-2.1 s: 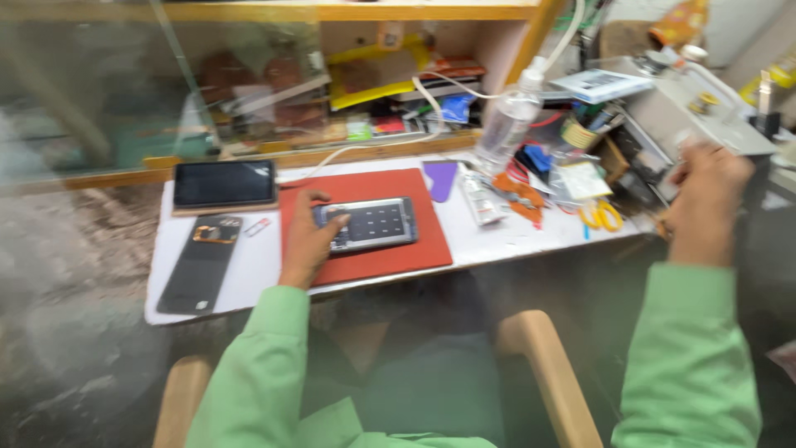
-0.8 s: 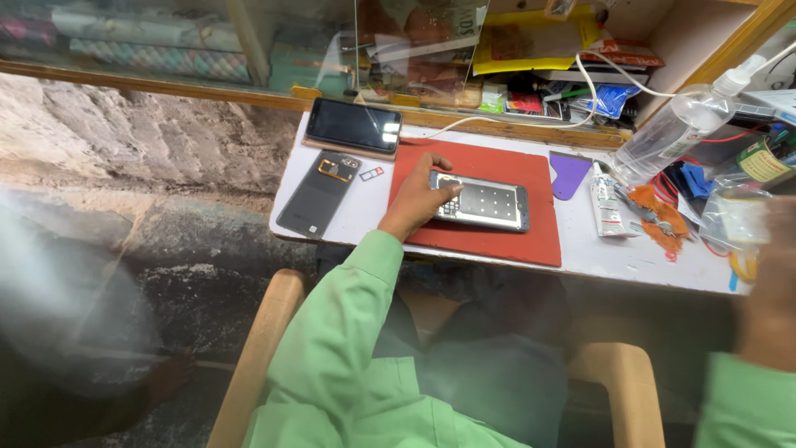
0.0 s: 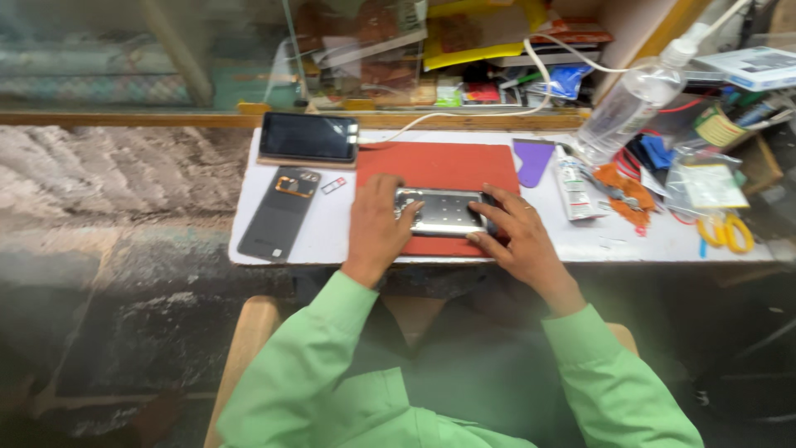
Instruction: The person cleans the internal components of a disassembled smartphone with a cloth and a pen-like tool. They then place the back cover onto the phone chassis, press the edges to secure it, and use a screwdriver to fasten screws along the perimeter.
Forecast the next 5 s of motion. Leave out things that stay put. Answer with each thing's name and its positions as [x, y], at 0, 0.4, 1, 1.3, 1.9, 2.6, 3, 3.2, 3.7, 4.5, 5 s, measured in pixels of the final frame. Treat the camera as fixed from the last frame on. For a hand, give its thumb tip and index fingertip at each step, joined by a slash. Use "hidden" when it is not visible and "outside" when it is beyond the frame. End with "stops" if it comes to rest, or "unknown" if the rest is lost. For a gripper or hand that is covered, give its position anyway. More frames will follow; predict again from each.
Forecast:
grey precision screwdriver: [616, 193] [616, 193] [602, 178] [671, 154] [485, 143] [469, 156] [461, 167] [474, 155] [524, 164] stops
small round silver magnet: hidden hidden hidden hidden [449, 156] [437, 163] [432, 161] [444, 151] [500, 154] stops
left hand: [420, 205]/[403, 185] [425, 230]/[400, 190] [426, 238]/[395, 188] [421, 226]/[398, 188] [447, 165]/[446, 137] [446, 170]/[446, 162] [440, 167]/[441, 156] [438, 163]/[431, 144] [412, 135]/[411, 134] [259, 154]/[249, 157] [265, 161]/[253, 158]
right hand: [475, 238]/[475, 207] [661, 185]/[667, 179] [607, 192]/[609, 166] [646, 155]/[659, 127] [485, 148]/[491, 138] [473, 163]/[480, 154] [459, 175]/[459, 157] [473, 163]/[474, 148] [517, 168]/[525, 156] [516, 155]/[524, 145] [513, 156]/[518, 148]

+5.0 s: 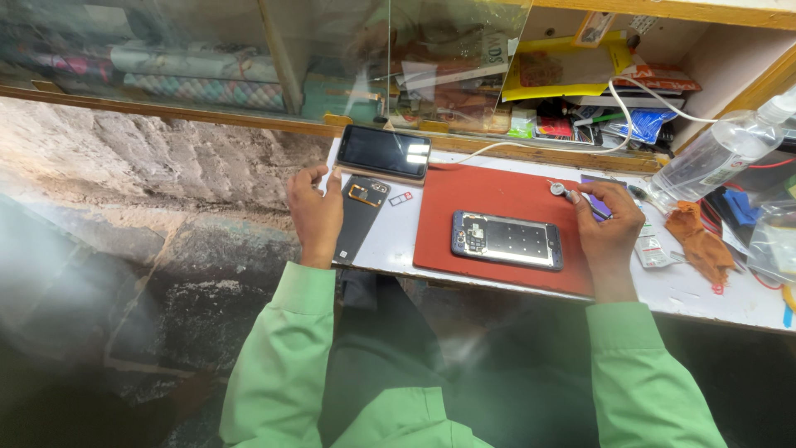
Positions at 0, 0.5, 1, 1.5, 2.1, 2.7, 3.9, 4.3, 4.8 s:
grey precision screwdriver: [585, 204] [572, 198] [525, 197] [525, 194] [561, 181] [527, 182] [515, 186] [528, 181] [528, 184]
small round silver magnet: [557, 189] [552, 187] [504, 190] [502, 191] [489, 179] [497, 181] [490, 185] [504, 184] [504, 187]
left hand: [335, 174]/[324, 170] [421, 218]/[413, 210] [512, 206]/[512, 175] [505, 192]/[507, 189] [488, 175]/[495, 168] [494, 179]/[496, 178] [496, 193]/[495, 191] [488, 187]/[479, 187] [475, 185]/[470, 185]
right hand: [575, 194]/[581, 187] [561, 199]/[570, 183] [522, 204]/[524, 187] [524, 199]/[521, 186] [560, 184]/[556, 166] [503, 187]/[502, 179] [497, 180]/[498, 187] [507, 183]/[506, 179] [508, 184]/[510, 179]

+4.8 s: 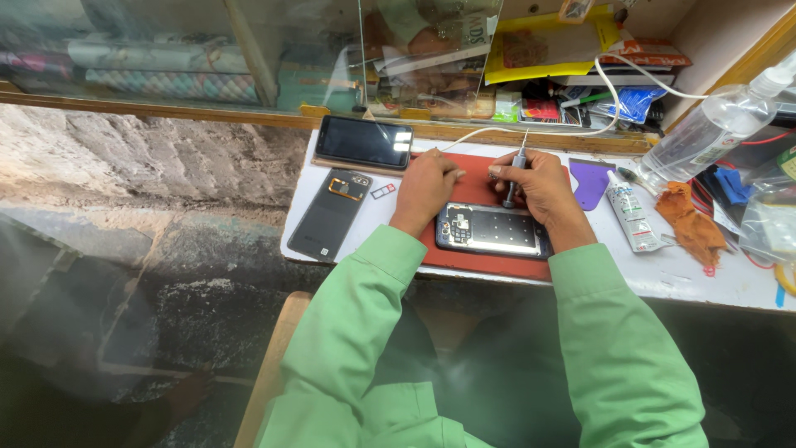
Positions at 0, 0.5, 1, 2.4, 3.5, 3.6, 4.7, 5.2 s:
small round silver magnet: [491, 173] [494, 171] [480, 169] [479, 166] [485, 163] [486, 163] [474, 164] [474, 169]
left hand: [462, 172]/[456, 172] [452, 154]/[451, 156] [487, 182]/[471, 171] [477, 163]/[464, 172] [463, 169]/[452, 178] [463, 169]/[451, 176] [472, 160]/[462, 165] [472, 166]/[462, 166]
right hand: [495, 170]/[497, 165] [498, 167]/[500, 162] [488, 168]/[493, 163] [483, 166]/[490, 169] [489, 163]/[496, 163] [489, 163]/[496, 162] [484, 168]/[486, 162] [479, 173]/[481, 166]

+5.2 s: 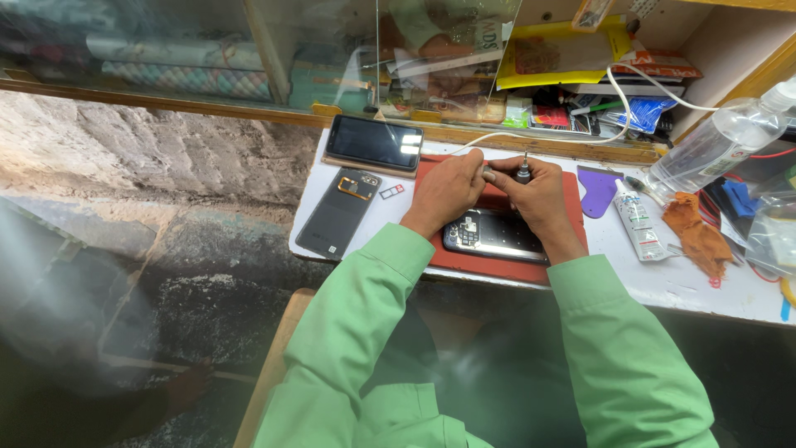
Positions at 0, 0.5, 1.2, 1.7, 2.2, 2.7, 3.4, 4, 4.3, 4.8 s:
grey precision screwdriver: [524, 173] [544, 166] [620, 210] [620, 220] [632, 278] [632, 310] [555, 309] [567, 305] [579, 302] [583, 299]
small round silver magnet: [486, 172] [510, 163] [596, 218] [592, 222] [608, 228] stops
left hand: [483, 170]/[473, 168] [473, 160]/[466, 162] [477, 173]/[474, 173] [465, 173]/[461, 168] [477, 192]/[469, 189] [436, 260]/[422, 260] [521, 273]/[496, 259] [525, 270]/[503, 258] [531, 267]/[508, 258] [531, 261]/[512, 252]
right hand: [490, 176]/[492, 169] [512, 163]/[515, 156] [600, 216]/[601, 208] [592, 219]/[606, 208] [627, 283]/[631, 248] [644, 323]/[634, 305] [557, 323]/[568, 301] [561, 320]/[574, 303] [577, 312]/[596, 292] [585, 304]/[601, 291]

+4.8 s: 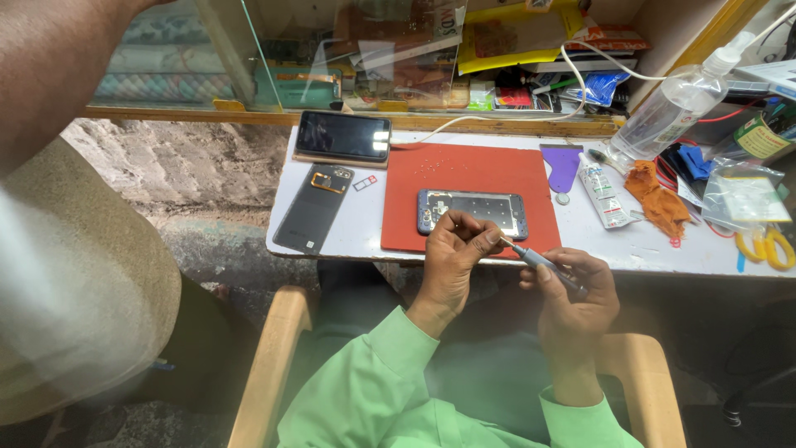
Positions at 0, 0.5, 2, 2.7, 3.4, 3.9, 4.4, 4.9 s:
grey precision screwdriver: [544, 264] [570, 256] [597, 231] [577, 233] [576, 230] [572, 229] [551, 213] [542, 207]
left hand: [493, 233]/[475, 226] [455, 231]/[439, 210] [442, 242]/[428, 189] [441, 241]/[426, 190] [442, 242]/[427, 192] [441, 242]/[426, 193] [439, 239]/[429, 192] [510, 253]/[510, 233]
right hand: [545, 269]/[559, 256] [573, 256]/[589, 245] [592, 233]/[610, 218] [563, 236]/[574, 224] [558, 232]/[570, 221] [557, 232]/[567, 219] [538, 215]/[547, 204] [529, 210]/[535, 196]

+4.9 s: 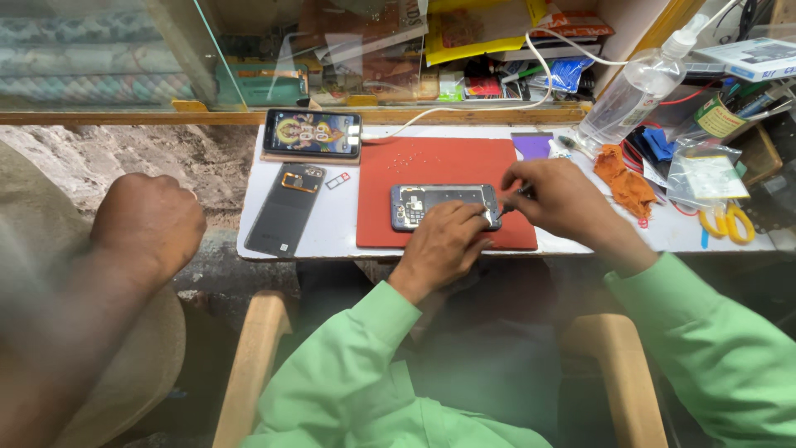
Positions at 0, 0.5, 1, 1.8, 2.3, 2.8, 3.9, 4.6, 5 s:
grey precision screwdriver: [516, 197] [518, 192] [516, 196] [512, 197] [521, 192] [520, 189] [516, 186] [575, 200] [506, 291]
left hand: [486, 245]/[485, 224] [490, 243]/[491, 226] [488, 243]/[489, 227] [488, 242]/[491, 226] [489, 242]/[492, 226] [489, 241]/[492, 224] [423, 148]/[422, 147] [412, 261]/[395, 254] [449, 278]/[431, 263]
right hand: [503, 200]/[509, 186] [505, 204]/[509, 179] [506, 205]/[500, 187] [503, 200]/[507, 181] [502, 206]/[499, 183] [505, 201]/[501, 177] [502, 197]/[510, 181] [559, 206]/[571, 189] [504, 301]/[517, 287]

